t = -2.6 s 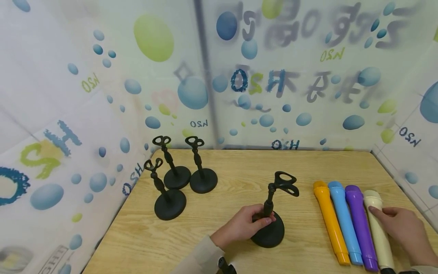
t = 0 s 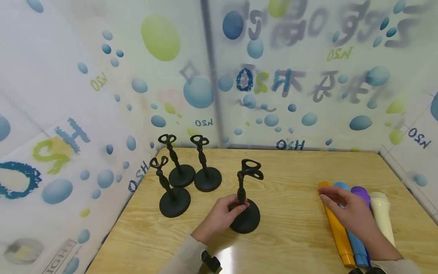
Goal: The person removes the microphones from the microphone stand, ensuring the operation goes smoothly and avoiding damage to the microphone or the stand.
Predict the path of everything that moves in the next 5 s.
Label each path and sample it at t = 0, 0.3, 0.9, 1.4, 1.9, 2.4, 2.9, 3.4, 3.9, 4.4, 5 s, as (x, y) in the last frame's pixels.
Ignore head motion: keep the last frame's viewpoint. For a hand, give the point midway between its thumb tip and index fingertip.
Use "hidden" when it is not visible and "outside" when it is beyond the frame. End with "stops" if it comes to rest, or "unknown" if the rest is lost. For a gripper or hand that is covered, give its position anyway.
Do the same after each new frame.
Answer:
black desktop microphone stand: (242, 196) (230, 192) (227, 192) (229, 193) (231, 194) (232, 194) (232, 195) (232, 195) (232, 198) (233, 197) (222, 194)
left hand: (244, 206) (233, 202) (230, 202) (232, 203) (234, 202) (235, 202) (236, 202) (235, 204) (236, 203) (236, 202) (225, 199)
right hand: (316, 193) (304, 195) (273, 193) (245, 193) (230, 191) (226, 190) (225, 191) (226, 187) (228, 190) stops

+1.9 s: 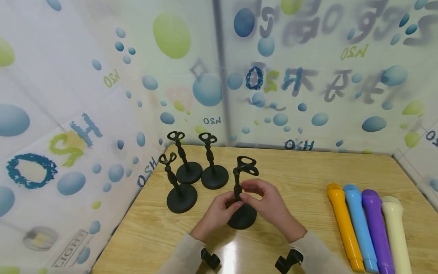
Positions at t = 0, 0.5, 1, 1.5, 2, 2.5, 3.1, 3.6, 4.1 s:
black desktop microphone stand: (238, 193) (239, 193) (239, 193) (239, 193) (239, 196) (239, 196) (229, 192) (216, 188) (207, 187)
left hand: (240, 201) (241, 201) (242, 201) (242, 202) (243, 202) (243, 201) (232, 198) (219, 193) (210, 191)
right hand: (237, 189) (233, 188) (232, 189) (233, 186) (235, 189) (236, 189) (235, 191) (228, 192) (222, 195)

